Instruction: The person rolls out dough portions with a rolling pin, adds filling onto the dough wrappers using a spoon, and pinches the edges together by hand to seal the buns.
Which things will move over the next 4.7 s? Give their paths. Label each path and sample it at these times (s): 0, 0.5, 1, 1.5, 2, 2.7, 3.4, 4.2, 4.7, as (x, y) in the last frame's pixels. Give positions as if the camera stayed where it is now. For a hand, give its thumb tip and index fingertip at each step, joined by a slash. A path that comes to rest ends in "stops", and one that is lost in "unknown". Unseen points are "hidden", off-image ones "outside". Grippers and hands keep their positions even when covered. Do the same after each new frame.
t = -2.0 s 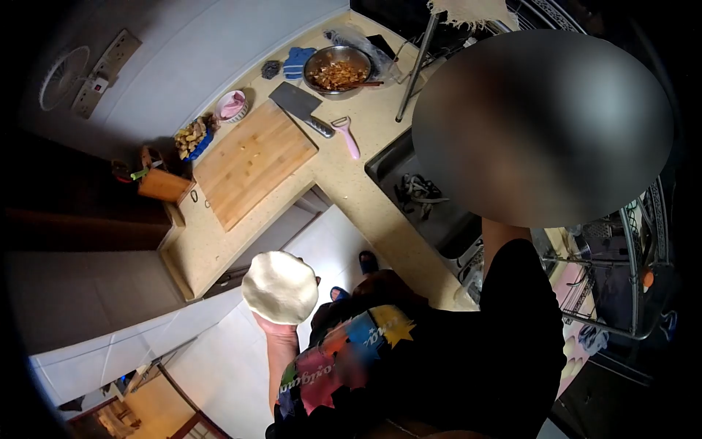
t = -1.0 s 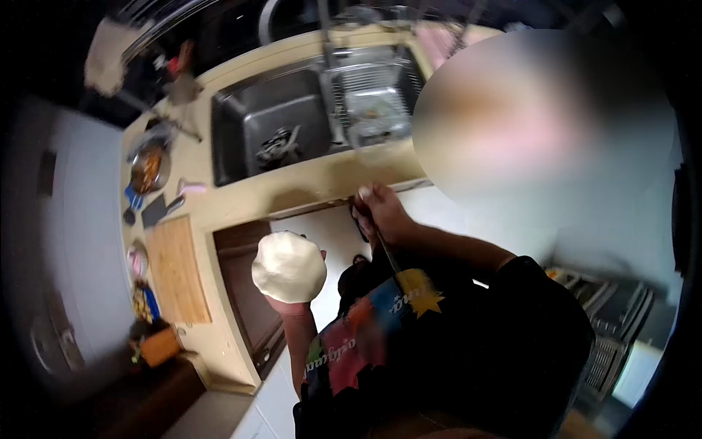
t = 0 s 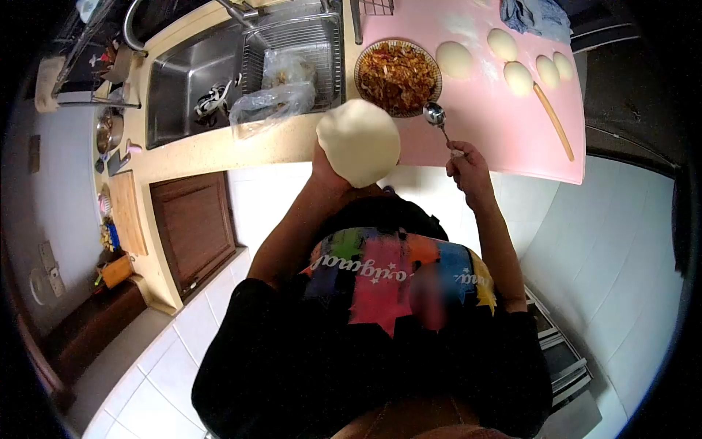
flat dough wrapper: (359, 142) (372, 134) (382, 132) stops
metal spoon: (442, 127) (426, 57) (426, 77) (399, 62) (423, 74) (418, 56) (428, 74) (390, 77) (397, 68)
left hand: (329, 120)/(360, 109) (347, 112)/(367, 104) (346, 125)/(368, 111) (348, 122)/(369, 108) (349, 120)/(370, 106) (350, 122)/(370, 110) (352, 121)/(374, 109) (346, 128)/(370, 110) (347, 123)/(372, 109)
right hand: (453, 154)/(446, 150) (443, 71)/(437, 61) (442, 85)/(430, 76) (424, 67)/(405, 61) (449, 81)/(433, 73) (451, 64)/(435, 54) (453, 80)/(437, 73) (415, 75)/(397, 74) (419, 66)/(405, 64)

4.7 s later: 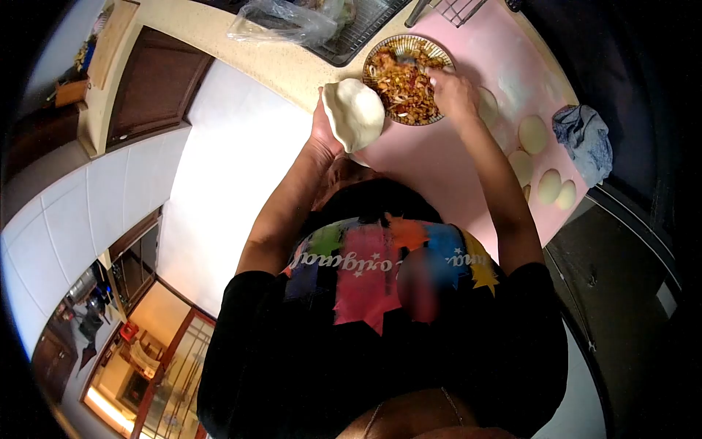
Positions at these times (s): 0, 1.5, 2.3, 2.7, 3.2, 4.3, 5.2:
flat dough wrapper: (353, 114) (435, 156) (423, 147) stops
metal spoon: (421, 69) (427, 100) stops
small dough piece: hidden hidden hidden (464, 162) (463, 157) (535, 140) (535, 141)
left hand: (327, 80)/(363, 85) (434, 163)/(423, 142) (460, 184)/(473, 159) (460, 172)/(465, 156) (460, 169)/(462, 155) (468, 185)/(473, 156) (459, 176)/(461, 154)
right hand: (443, 84)/(432, 71) (475, 180)/(486, 163) (465, 180)/(468, 164) (461, 171)/(462, 154) (462, 165)/(460, 162) (542, 136)/(546, 132) (475, 93)/(483, 84)

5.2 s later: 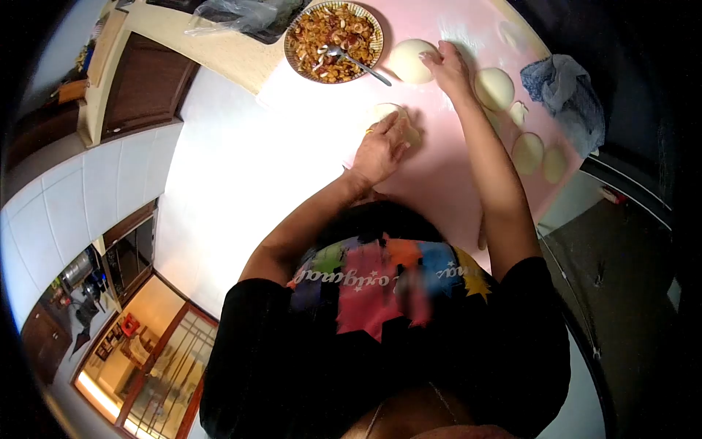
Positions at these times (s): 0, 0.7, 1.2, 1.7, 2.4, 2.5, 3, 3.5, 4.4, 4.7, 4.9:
dough ball: (414, 60) (410, 100) (429, 108) (422, 119) (428, 139) (430, 139) (442, 136) (449, 118) (437, 73) stops
dough ball: (491, 123) (491, 123) (491, 123) (491, 123) (491, 123) (491, 123) (491, 123) (491, 123) (491, 123) (488, 132) (467, 142)
round white paper liner: hidden hidden (432, 93) (471, 25) (450, 20) (447, 19) (432, 16) stops
small dough piece: hidden hidden hidden hidden hidden hidden (461, 140) (475, 123) (521, 60) stops
left hand: (407, 147)/(407, 121) (374, 83)/(416, 85) (404, 77)/(432, 86) (406, 92)/(429, 97) (444, 171)/(435, 105) (445, 178)/(441, 114) (456, 164)/(455, 125) (456, 125)/(450, 119) (454, 87)/(446, 56) (448, 177)/(449, 138) (459, 172)/(444, 115)
right hand: (423, 53)/(435, 44) (403, 125)/(412, 112) (436, 115)/(440, 108) (493, 29)/(485, 24) (435, 148)/(433, 129) (434, 149)/(433, 132) (452, 149)/(449, 134) (465, 129)/(464, 117) (512, 113)/(518, 104) (480, 134)/(500, 119) (472, 145)/(486, 133)

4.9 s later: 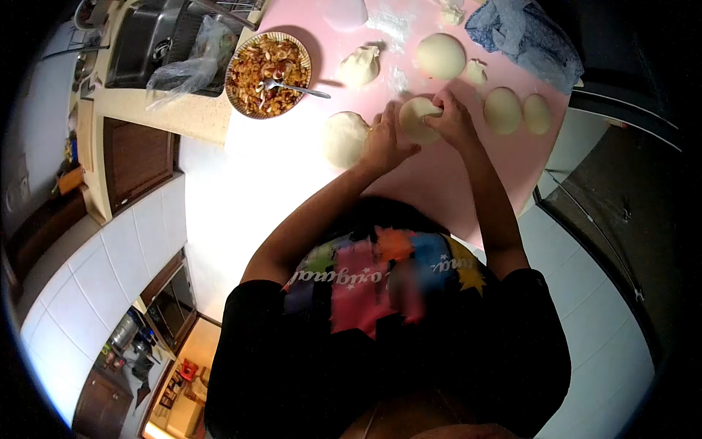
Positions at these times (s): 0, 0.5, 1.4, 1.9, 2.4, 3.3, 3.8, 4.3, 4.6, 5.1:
dough ball: (420, 120) (410, 133) (356, 115) (308, 103) (364, 119) (398, 125) (399, 105) stops
dough ball: (441, 56) (441, 56) (441, 56) (441, 56) (441, 56) (441, 56) (437, 56) (440, 73) (431, 94) (363, 89)
round white paper liner: hidden hidden (386, 104) outside outside (293, 5) stops
round white paper liner: hidden hidden hidden hidden hidden hidden hidden (442, 47) (433, 55) (411, 76)
small dough piece: hidden hidden hidden hidden (378, 113) (492, 74) (498, 56) stops
left hand: (417, 152)/(386, 103) (417, 159)/(408, 96) (346, 106)/(368, 88) (304, 101)/(311, 70) (385, 147)/(358, 89) (419, 116)/(402, 112) (398, 118)/(382, 86) (432, 121)/(392, 62) (453, 129)/(410, 62) (350, 90)/(372, 60)
right hand: (424, 121)/(435, 103) (417, 128)/(416, 114) (392, 90)/(388, 92) outside (365, 126)/(359, 115) (484, 77)/(484, 63) (451, 49)/(459, 38) (434, 73)/(446, 59) (443, 84)/(442, 88) (437, 47)/(424, 49)

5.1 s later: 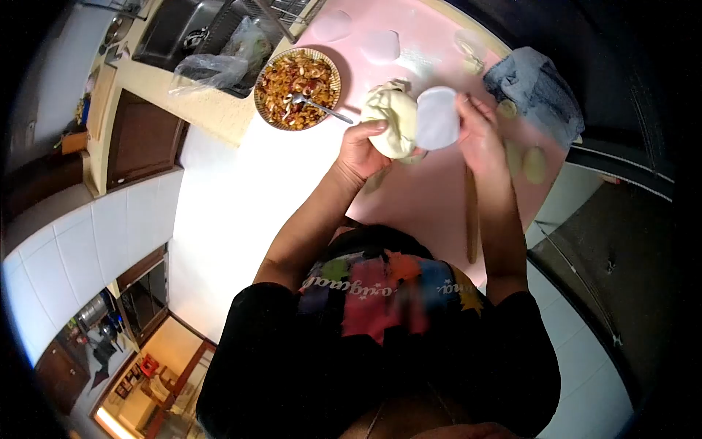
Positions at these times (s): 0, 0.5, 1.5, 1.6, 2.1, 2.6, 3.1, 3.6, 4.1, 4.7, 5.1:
dough ball: (389, 121) (356, 106) (438, 149) (443, 149) (451, 131) (457, 116) stops
dough ball: (512, 158) (512, 158) (512, 158) (512, 158) (512, 158) (512, 158) (507, 160) (467, 154) (402, 101) (344, 80) (380, 97)
round white paper liner: (437, 117) (343, 27) stops
round white paper liner: hidden hidden hidden hidden hidden hidden hidden (459, 137) (434, 77) outside (373, 1)
small dough piece: hidden hidden (444, 157) (449, 158) (453, 47) (417, 32) stops
left hand: (384, 120)/(404, 96) (367, 107)/(369, 83) (438, 149)/(436, 143) (443, 147)/(440, 144) (469, 137)/(457, 120) (456, 127)/(445, 107) (480, 168)/(468, 165) (452, 107)/(476, 122) (386, 83)/(402, 71) (314, 71)/(345, 57) (408, 120)/(375, 64)
right hand: (462, 95)/(451, 95) (400, 14)/(405, 9) (455, 139)/(449, 136) (461, 138)/(453, 136) (481, 38)/(464, 32) (511, 118)/(516, 110) (498, 159)/(517, 148) (467, 157)/(474, 148) (456, 69)/(453, 56) outside (396, 91)/(393, 83)

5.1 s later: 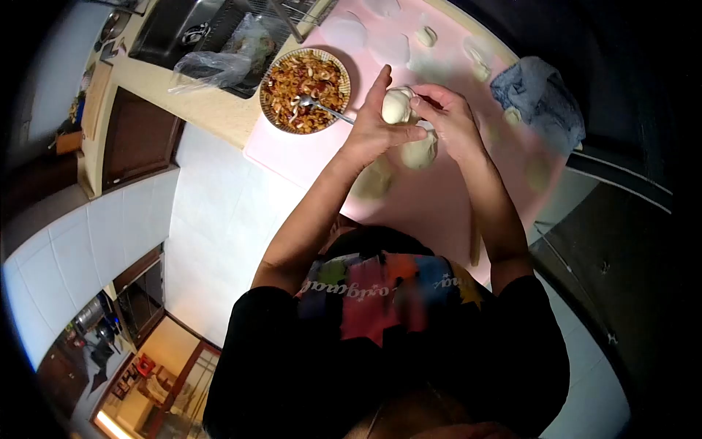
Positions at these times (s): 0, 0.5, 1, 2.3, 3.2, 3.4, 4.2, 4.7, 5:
dough ball: (397, 106) (446, 168) (453, 181) (498, 182) stops
dough ball: (536, 171) (536, 171) (536, 171) (535, 166) (455, 162) (430, 147) (331, 98) (345, 101) (392, 134)
round white paper liner: hidden hidden hidden hidden (447, 155) (428, 143) (408, 78) (389, 46) (389, 46)
small dough piece: hidden hidden (454, 177) (511, 138) stops
left hand: (425, 130)/(391, 71) (442, 181)/(452, 134) (445, 176)/(440, 175) (488, 179)/(479, 178) (442, 116)/(470, 135) (411, 109)/(440, 120) (290, 77)/(328, 72) (359, 98)/(350, 73) (401, 165)/(375, 99)
right hand: (412, 100)/(408, 91) (451, 162)/(450, 138) (464, 182)/(456, 171) (527, 163)/(550, 155) (473, 157)/(477, 138) (449, 144)/(454, 133) (426, 49)/(424, 55) (401, 16)/(398, 5) (388, 131)/(383, 118)

